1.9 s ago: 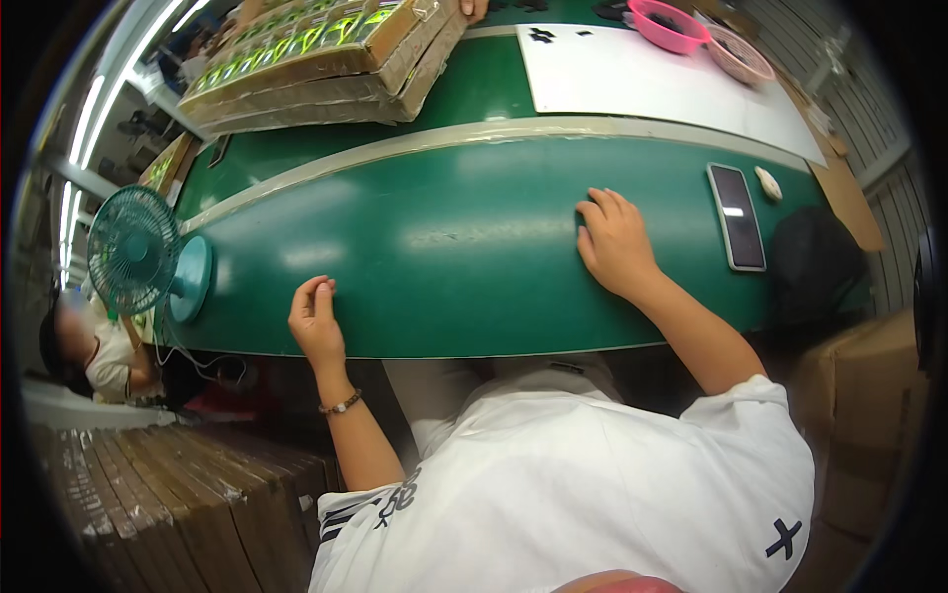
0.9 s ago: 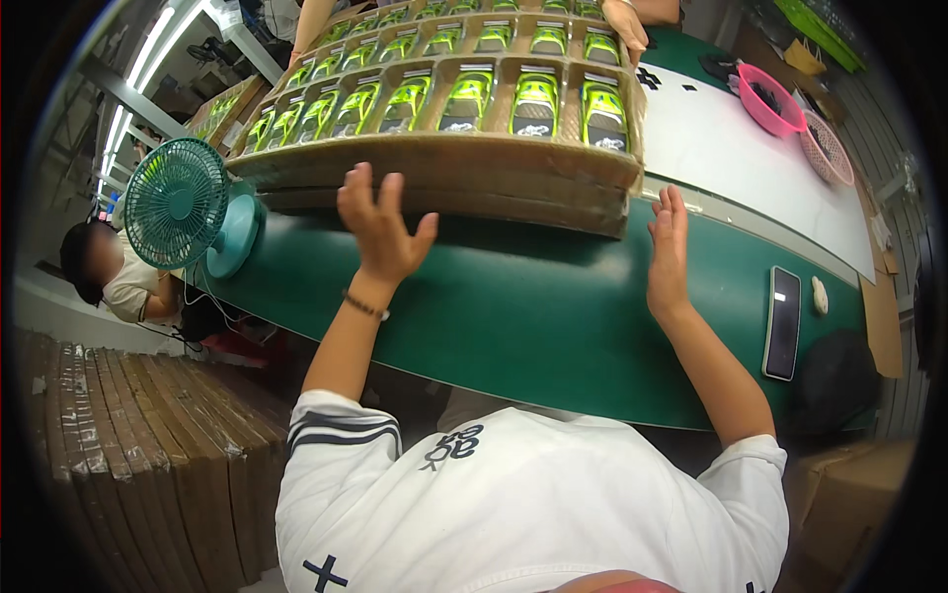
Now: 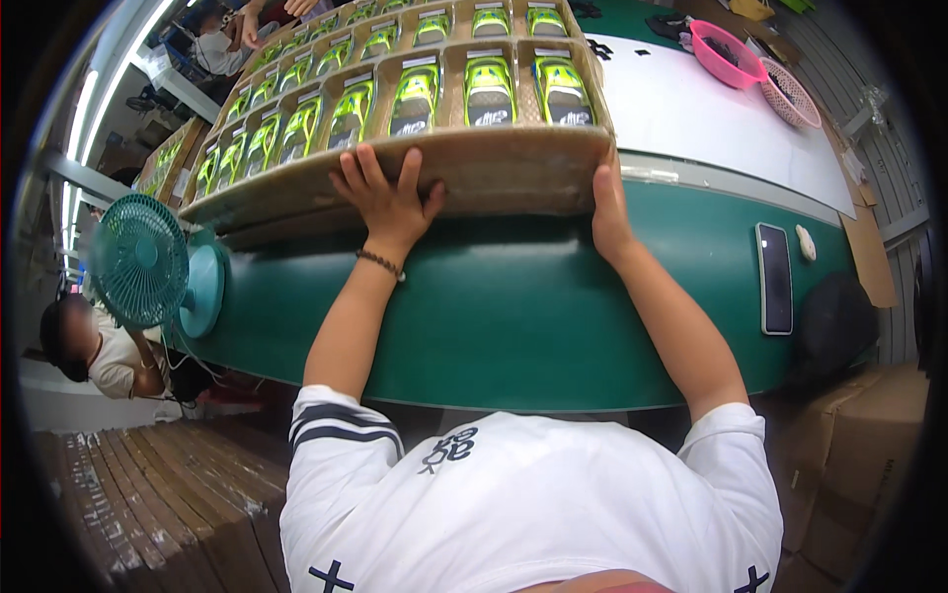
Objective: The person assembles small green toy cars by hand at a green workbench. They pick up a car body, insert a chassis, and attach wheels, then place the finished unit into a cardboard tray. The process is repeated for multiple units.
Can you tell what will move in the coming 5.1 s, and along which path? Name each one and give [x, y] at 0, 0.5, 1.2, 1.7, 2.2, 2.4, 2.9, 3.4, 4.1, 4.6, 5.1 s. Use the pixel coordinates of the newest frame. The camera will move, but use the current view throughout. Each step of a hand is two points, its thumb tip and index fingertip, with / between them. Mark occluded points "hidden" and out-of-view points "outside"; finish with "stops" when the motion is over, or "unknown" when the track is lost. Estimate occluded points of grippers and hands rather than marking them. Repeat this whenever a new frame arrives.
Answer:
green toy car body shell: [563, 92] [564, 101] [436, 201] [454, 274] [491, 258] [515, 247] [515, 269] [540, 298] stops
small black plastic car part: [641, 52] [641, 52] [641, 52] [656, 68] [671, 86] [677, 94] [546, 277] [533, 307] stops
left hand: [442, 183]/[418, 149] [577, 75]/[547, 59] [373, 217]/[408, 149] [382, 272]/[413, 229] [494, 274]/[504, 223] [536, 289]/[527, 206] [546, 305]/[533, 233] [545, 302]/[562, 272] [551, 308]/[562, 271] [549, 305]/[560, 270] [557, 319]/[561, 273]
right hand: [597, 167]/[602, 125] [650, 154]/[625, 150] [643, 81]/[638, 69] [654, 68]/[651, 67] [667, 85]/[669, 77] [679, 87]/[679, 86] [574, 271]/[569, 254] [556, 279]/[545, 275] [546, 292]/[543, 289] [541, 295]/[542, 282] [537, 304]/[542, 298]

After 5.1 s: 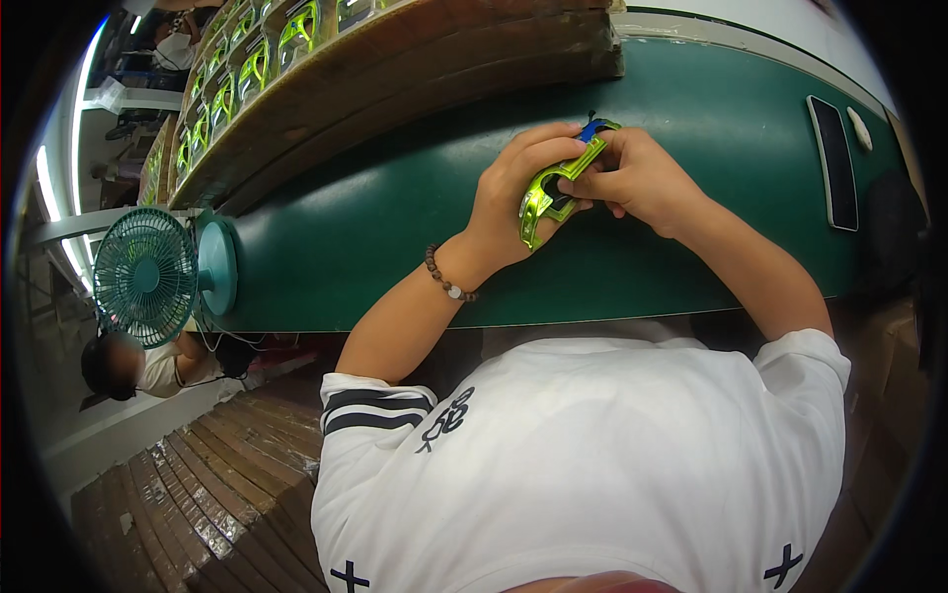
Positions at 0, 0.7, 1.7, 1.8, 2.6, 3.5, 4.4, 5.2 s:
green toy car body shell: [563, 182] [549, 166] [575, 174] [578, 177] [583, 181] [574, 174] [554, 159] [552, 155]
left hand: [591, 206]/[586, 146] [599, 208]/[489, 97] [553, 211]/[553, 196] [554, 217]/[554, 199] [566, 216]/[558, 205] [557, 220]/[544, 114] [490, 164]/[464, 71] [439, 122]/[421, 83]
right hand: [564, 189]/[571, 182] [586, 185]/[593, 179] [592, 200]/[600, 188] [596, 204]/[600, 193] [603, 215]/[599, 195] [613, 205]/[579, 123] [656, 132]/[619, 90] [650, 107]/[615, 82]

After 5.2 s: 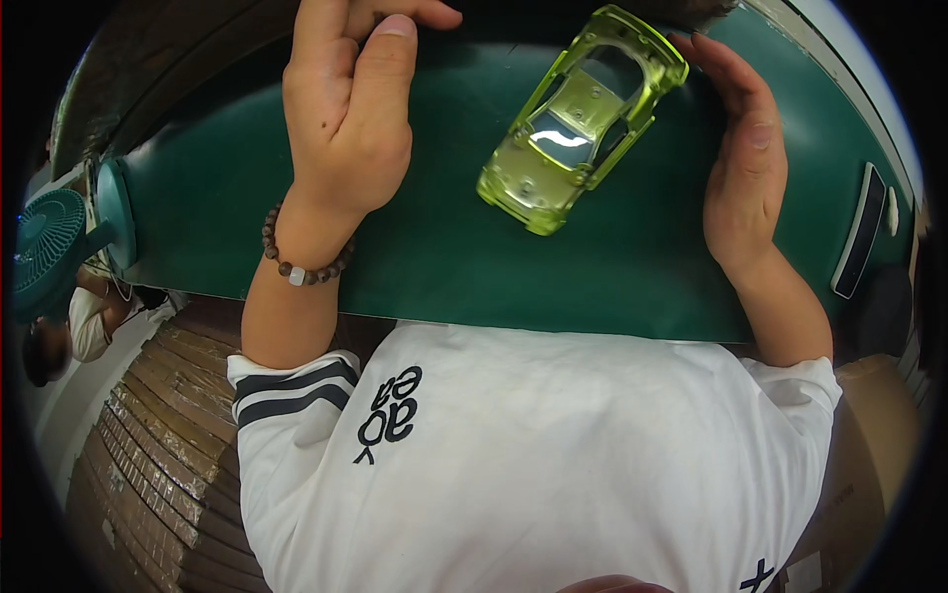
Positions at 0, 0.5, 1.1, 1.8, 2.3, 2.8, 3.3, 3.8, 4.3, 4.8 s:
green toy car body shell: [582, 120] [587, 130] [584, 71] [578, 114] [592, 147] [614, 147] [611, 157] [612, 156] [610, 165] [580, 215]
left hand: [386, 20]/outside [538, 214]/outside [461, 92]/outside [543, 165]/[542, 104] [576, 104]/[563, 90] [594, 99]/[580, 77] [607, 119]/[615, 95] [580, 118]/[610, 66] [595, 134]/[626, 54] [595, 155]/[628, 85]
right hand: [765, 125]/[699, 37] [748, 116]/[692, 34] [725, 98]/[691, 39] [600, 160]/[615, 81] [624, 125]/[641, 124] [639, 118]/[661, 113] [641, 128]/[668, 133] [638, 134]/[658, 123] [630, 146]/[640, 89] [618, 171]/[627, 96]

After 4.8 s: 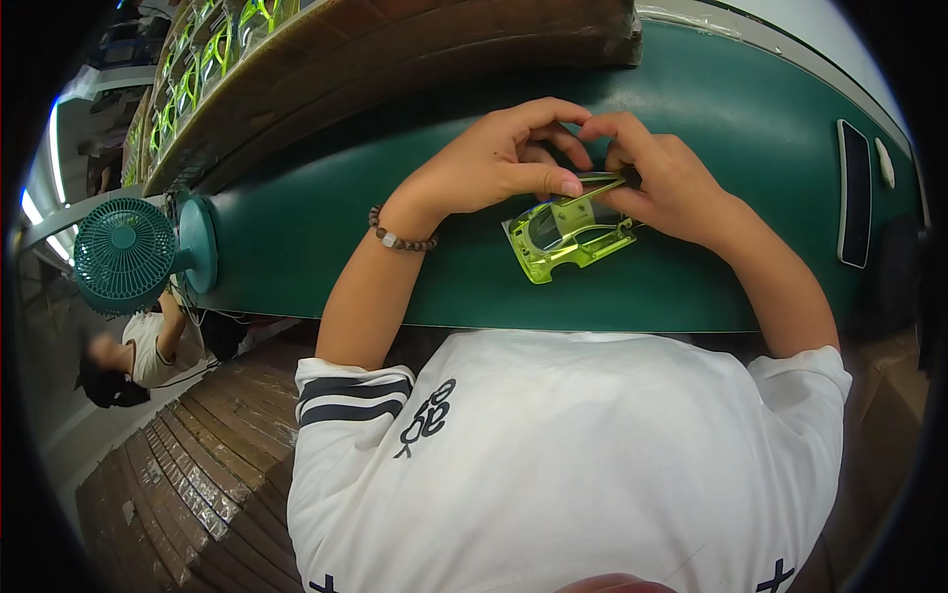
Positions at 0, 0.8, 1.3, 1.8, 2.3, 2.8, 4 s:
green toy car body shell: [572, 228] [569, 227] [565, 231] [570, 250] [573, 259] [562, 226] [565, 246]
small black plastic car part: [596, 150] [598, 159] [594, 161] [590, 178] [581, 174] [572, 170] [580, 177]
left hand: [571, 180]/[591, 125] [583, 164]/[579, 145] [585, 167]/[580, 144] [592, 190]/[596, 167] [589, 192]/[585, 174] [560, 177]/[576, 159] [568, 185]/[572, 158]
right hand: [600, 193]/[588, 132] [595, 169]/[610, 152] [591, 179]/[599, 139] [587, 208]/[575, 138] [580, 222]/[558, 162] [594, 204]/[565, 142] [605, 196]/[583, 187]

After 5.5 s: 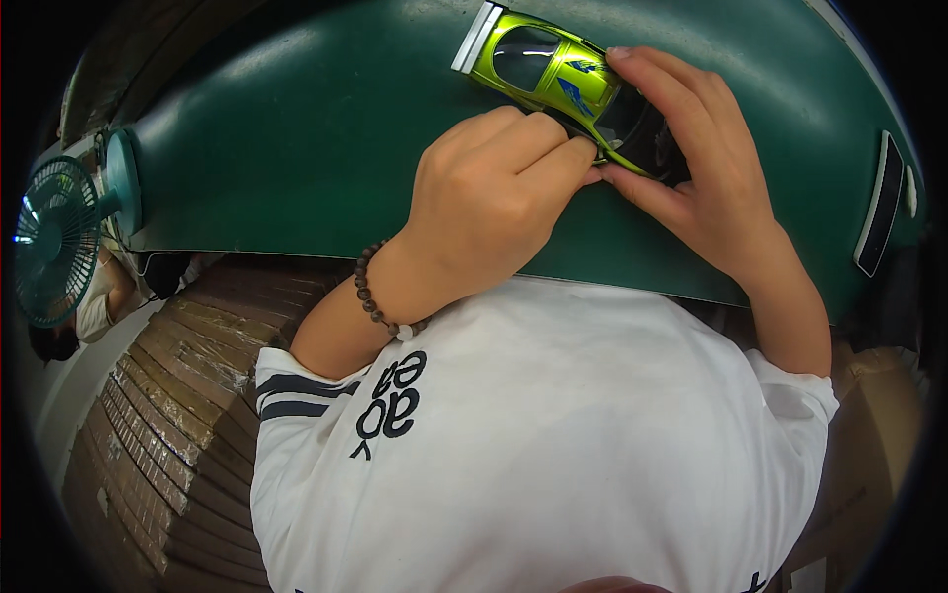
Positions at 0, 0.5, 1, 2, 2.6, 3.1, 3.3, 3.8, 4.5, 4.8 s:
green toy car body shell: [570, 85] [555, 80] [564, 72] [591, 96] [589, 197] [577, 191] [592, 204] [585, 215] [577, 255] [579, 267]
small black plastic car part: hidden [572, 150] [612, 134] [740, 95] [665, 119] [604, 106] [618, 106] [615, 115] [623, 174] [621, 180]
left hand: [581, 176]/[581, 151] [565, 161]/[558, 133] [555, 169]/[539, 151] [547, 199]/outside [543, 178]/[616, 40] [577, 115]/[594, 89] [584, 112]/[598, 83] [595, 127]/[603, 94] [601, 185]/[617, 157] [596, 192]/[614, 165]
right hand: [624, 167]/[617, 54] [613, 158]/[592, 65] [616, 160]/[588, 134] [757, 122]/[675, 94] [699, 126]/[624, 132] [634, 168]/[615, 115] [636, 140]/[651, 101] [658, 140]/[638, 114] [638, 192]/[666, 196] [641, 200]/[675, 205]

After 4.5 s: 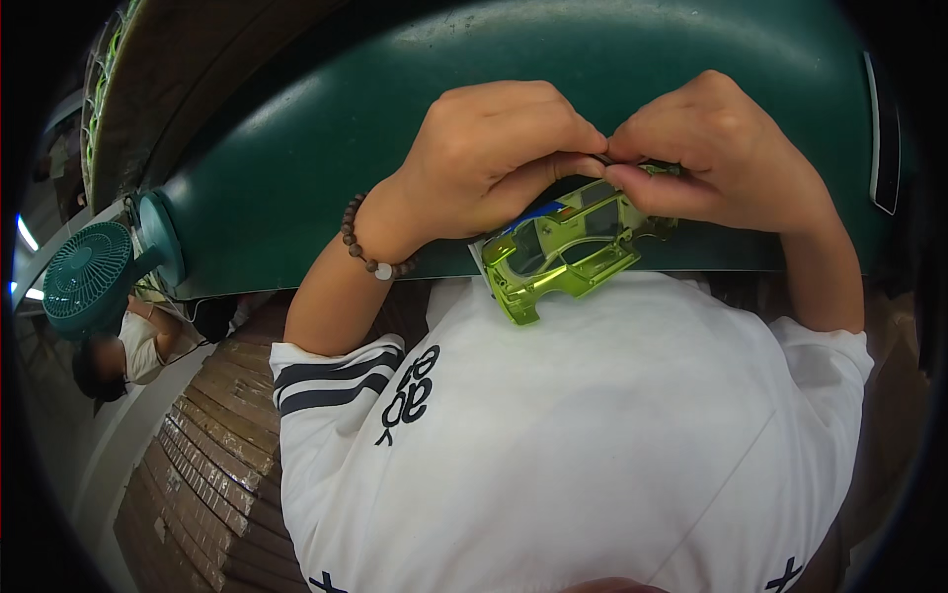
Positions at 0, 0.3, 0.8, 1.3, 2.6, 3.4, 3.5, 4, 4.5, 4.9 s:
green toy car body shell: [575, 243] [579, 254] [562, 244] [556, 205] [575, 201] [568, 157] [544, 180] [492, 266] [491, 257] [519, 258]
small black plastic car part: [603, 159] [601, 165] [594, 159] [582, 107] [524, 132] [501, 54] [491, 62] hidden hidden hidden
left hand: [586, 174]/[592, 144] [583, 181]/[591, 152] [581, 165]/[588, 132] [545, 102]/[561, 76] [508, 43]/[637, 121] [503, 90]/[520, 40] [508, 87]/[532, 54] [538, 151]/[553, 128] [511, 143]/[517, 112] [531, 142]/[531, 108]
right hand: [620, 173]/[649, 171] [624, 179]/[661, 178] [622, 190]/[618, 163] [620, 149]/[591, 115] [592, 94]/[574, 59] [525, 54]/[490, 74] [512, 60]/[466, 67] [491, 222]/[391, 67] [434, 199]/[351, 90] [468, 210]/[351, 75]

